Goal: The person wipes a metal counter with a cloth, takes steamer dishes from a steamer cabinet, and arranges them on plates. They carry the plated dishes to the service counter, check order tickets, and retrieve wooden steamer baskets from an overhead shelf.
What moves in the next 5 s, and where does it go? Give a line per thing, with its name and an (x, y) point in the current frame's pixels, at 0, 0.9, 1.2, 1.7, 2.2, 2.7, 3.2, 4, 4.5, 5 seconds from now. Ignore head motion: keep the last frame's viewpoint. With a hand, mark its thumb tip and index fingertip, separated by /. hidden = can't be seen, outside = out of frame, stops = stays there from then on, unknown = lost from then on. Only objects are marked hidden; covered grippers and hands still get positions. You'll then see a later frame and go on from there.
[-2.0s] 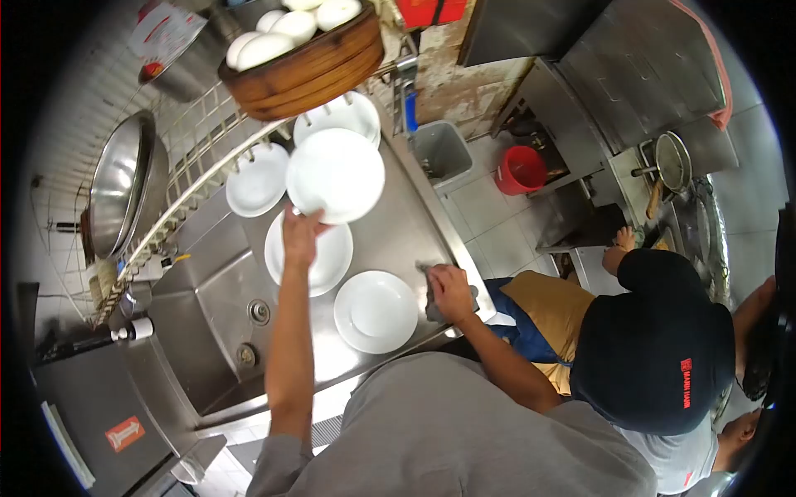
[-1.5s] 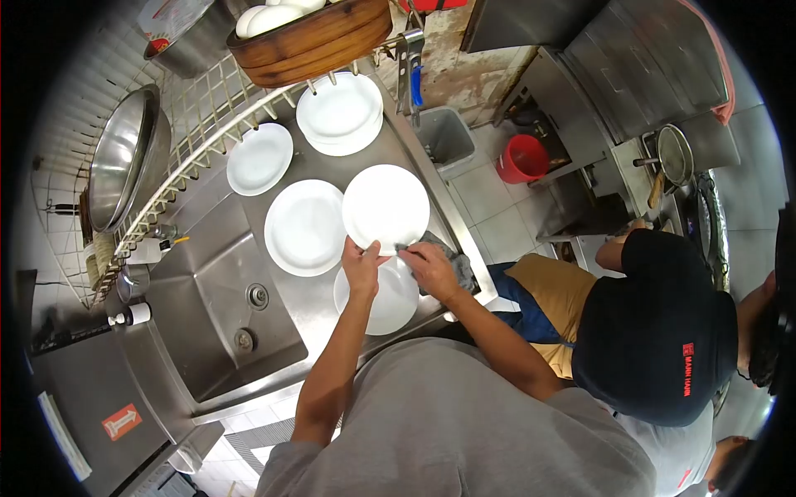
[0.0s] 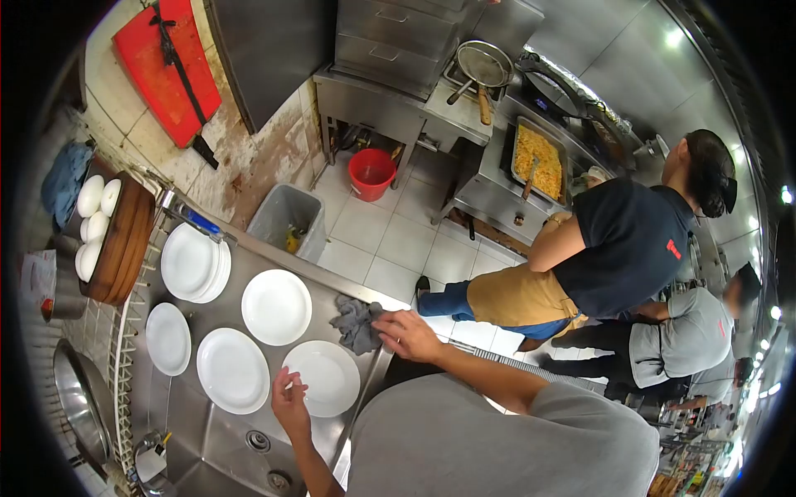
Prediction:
steel steamer drawer: (391, 17) (391, 17) (391, 17) (391, 17) (392, 17) (387, 20) (362, 39) (348, 58) stops
left hand: (297, 376)/(285, 366) (319, 374)/(309, 360) (342, 358)/(328, 344) (311, 327)/(297, 310) (342, 306)/(329, 298) (341, 266)/(323, 255) (352, 264)/(335, 253) (350, 258)/(335, 242) (333, 174)/(312, 161) outside
right hand: (384, 337)/(376, 323) (394, 296)/(386, 278) (391, 249)/(384, 231) (393, 74)/(397, 63) (388, 14)/(389, 17) (384, 12)/(390, 18) (356, 30)/(367, 41) (344, 54)/(347, 51) (425, 59)/(413, 48) (439, 33)/(439, 22)

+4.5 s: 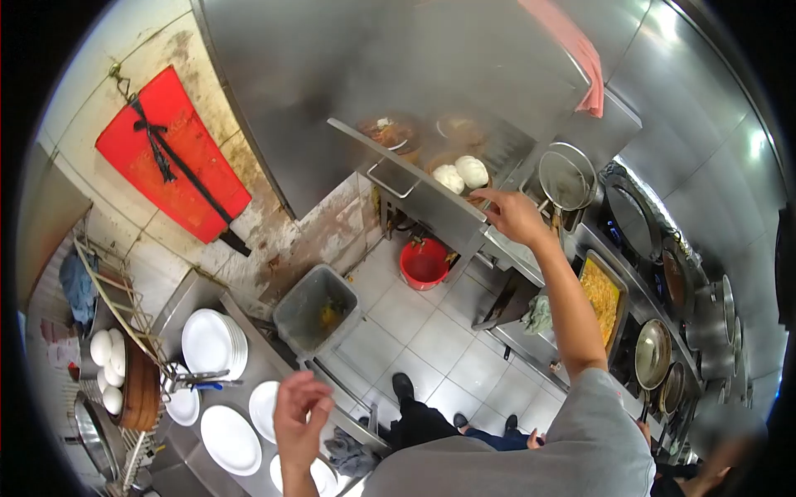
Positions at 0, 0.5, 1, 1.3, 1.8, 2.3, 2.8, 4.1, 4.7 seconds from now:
bamboo steamer basket with two buns: (459, 178) (459, 178) (459, 178) (459, 178) (459, 178) (454, 186) (465, 167) (299, 481) (301, 482)
left hand: (327, 397)/(309, 372) outside/(484, 474) outside outside (514, 441)/(499, 347) (442, 155)/(439, 146) (449, 137)/(446, 134) outside (324, 439)/(304, 432)
right hand: (489, 209)/(477, 191) (507, 217)/(512, 193) (380, 356)/(386, 322) (362, 389)/(370, 352) (466, 290)/(466, 257) (569, 227)/(569, 208) (545, 206)/(544, 193) (360, 420)/(333, 392) (452, 258)/(446, 230)

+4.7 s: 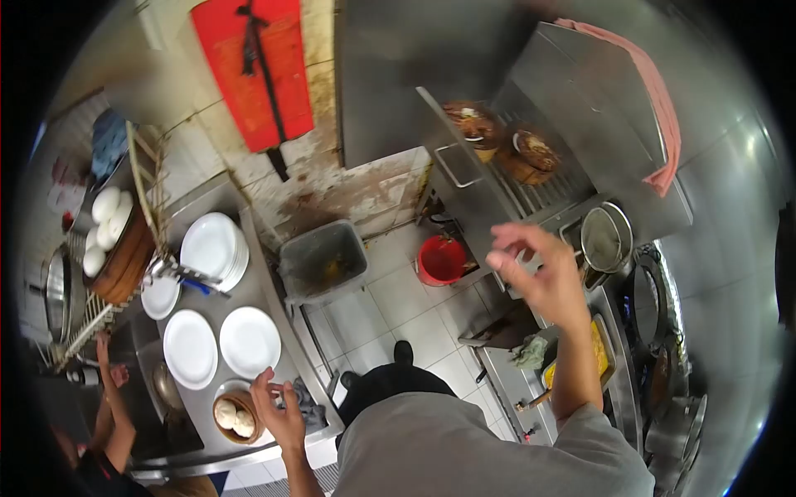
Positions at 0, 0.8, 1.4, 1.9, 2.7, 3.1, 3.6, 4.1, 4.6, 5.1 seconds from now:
bamboo steamer basket with chicken feet: (470, 128) (481, 132) (521, 169) (495, 180) (492, 99) (362, 292) (245, 348) stops
bamboo steamer basket with chicken feet: (531, 155) (531, 155) (531, 155) (531, 155) (531, 155) (531, 155) (531, 155) (531, 155) (561, 168) (572, 163)
left hand: (286, 384)/(270, 369) (363, 345)/(355, 330) (509, 130)/(499, 115) (496, 146)/(492, 148) (475, 56)/(470, 60) (315, 273)/(312, 251) (219, 361)/(217, 351) (217, 357)/(220, 353) (254, 416)/(249, 396) (414, 212)/(410, 188)
right hand: (495, 258)/(499, 230) (498, 163)/(499, 147) (564, 214)/(570, 194) (565, 309)/(573, 295) (566, 238)/(571, 215) (428, 300)/(419, 257) (340, 358)/(330, 323) (405, 344)/(402, 305) (522, 164)/(536, 157) (552, 200)/(564, 187)

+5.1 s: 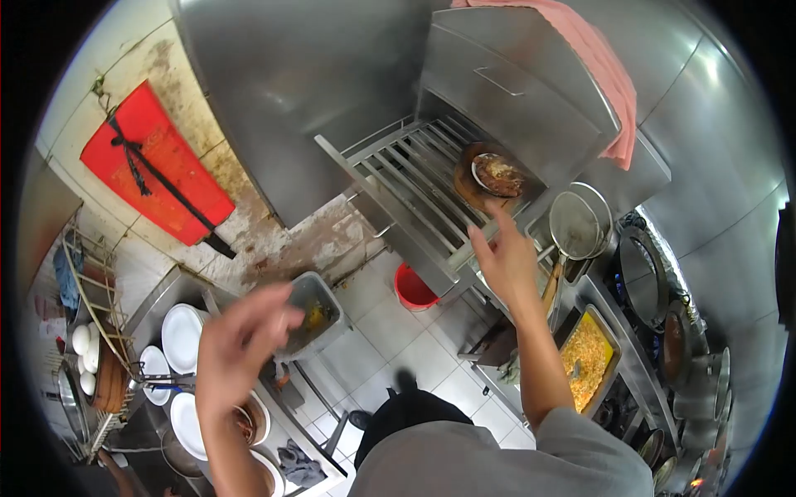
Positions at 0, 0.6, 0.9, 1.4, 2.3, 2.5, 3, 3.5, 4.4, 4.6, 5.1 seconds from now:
bamboo steamer basket with chicken feet: (491, 175) (491, 177) (488, 188) (483, 189) (344, 348) (286, 413) (218, 425) (222, 423) stops
steel steamer drawer: (373, 212) (373, 212) (373, 212) (373, 212) (373, 212) (373, 212) (373, 212) (373, 212) (347, 228) (352, 226) (376, 201)
left hand: (283, 320)/(282, 290) (467, 160)/(457, 159) (454, 154)/(443, 157) (455, 164)/(449, 169) (282, 367)/(276, 348) (254, 438)/(250, 424) (201, 438)/(211, 438) (207, 439)/(211, 436) (307, 467)/(299, 465) stops
right hand: (474, 230)/(490, 206) (542, 323)/(552, 306) (540, 310)/(548, 293) (534, 315)/(541, 299) (410, 326)/(409, 307) (310, 385)/(308, 367) (215, 400)/(220, 392) (215, 397)/(221, 390) (339, 211)/(326, 213) (355, 203)/(337, 211) (385, 176)/(360, 184)

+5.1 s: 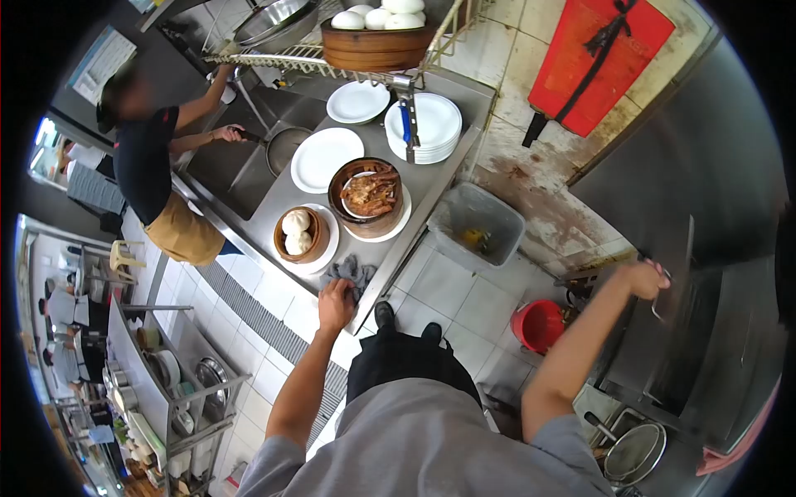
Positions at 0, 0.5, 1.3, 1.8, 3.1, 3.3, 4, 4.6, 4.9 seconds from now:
round white plate: (388, 231) (388, 231) (378, 240) (352, 216) (298, 270) (267, 288) (196, 310) (165, 324) (149, 327)
round white plate: (323, 242) (323, 242) (323, 242) (323, 242) (323, 242) (298, 245) (293, 225) (134, 292) (106, 281)
bamboo steamer basket with two buns: (300, 235) (300, 235) (300, 235) (300, 235) (300, 235) (298, 234) (282, 217) (128, 281) (104, 273)
bamboo steamer basket with chicken feet: (371, 226) (371, 226) (351, 217) (345, 219) hidden hidden hidden (141, 327) (128, 329)
bamboo steamer basket with chicken feet: (367, 191) (367, 191) (368, 193) (365, 198) (295, 311) (263, 323) (185, 343) (146, 348) (132, 350)
steel steamer drawer: (667, 291) (689, 333) (626, 310) (626, 310) (626, 310) hidden hidden hidden hidden
left hand: (348, 291)/(351, 284) (346, 292)/(349, 285) (358, 234)/(353, 223) (341, 229)/(348, 227) (278, 328)/(293, 312) (251, 340)/(264, 325) (184, 364)/(191, 348) (155, 367)/(153, 351) (136, 362)/(140, 352)
right hand: (668, 280)/(654, 259) (700, 315)/(698, 311) (399, 149)/(393, 172) (389, 152)/(388, 176) (310, 218)/(337, 214) (309, 225)/(335, 217) (305, 209)/(315, 198) (131, 265)/(137, 267) (106, 262)/(109, 263)

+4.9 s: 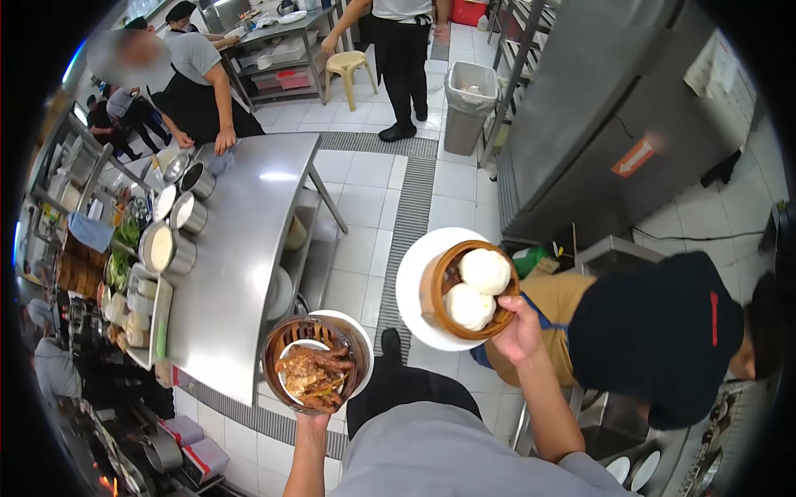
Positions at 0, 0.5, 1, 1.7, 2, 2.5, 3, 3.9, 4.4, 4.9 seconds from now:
round white plate: (358, 343) (340, 195) (359, 117) (327, 59) (307, 56) (274, 55) (255, 46) (236, 55) stops
round white plate: (444, 288) (476, 180) (428, 98) (403, 53) (367, 44) (321, 42) (291, 46) (260, 53) stops
bamboo steamer basket with two buns: (471, 290) (478, 138) (428, 61) (395, 28) (360, 21) (314, 21) (284, 24) (252, 34) (248, 38) (248, 40)
bamboo steamer basket with chicken feet: (348, 350) (329, 199) (352, 117) (323, 60) (304, 57) (272, 56) (253, 47) hidden hidden (231, 56)
bamboo steamer basket with chicken feet: (308, 364) (290, 192) (324, 118) (303, 63) (286, 61) (257, 61) (240, 50) (226, 58) stops
left hand: (290, 373)/(308, 357) (279, 200)/(296, 197) (310, 119)/(322, 121) (294, 65)/(300, 66) (281, 62)/(284, 63) (251, 62)/(254, 63) (236, 51)/(238, 52) (220, 61)/(222, 61) (222, 61)/(224, 62) (226, 58)/(224, 61)
right hand: (503, 297)/(487, 278) (497, 149)/(495, 149) (442, 61)/(440, 66) (402, 25)/(403, 29) (367, 17)/(366, 20) (319, 16)/(319, 20) (289, 19)/(291, 23) (256, 30)/(257, 33) (252, 34)/(254, 37) (252, 37)/(256, 38)

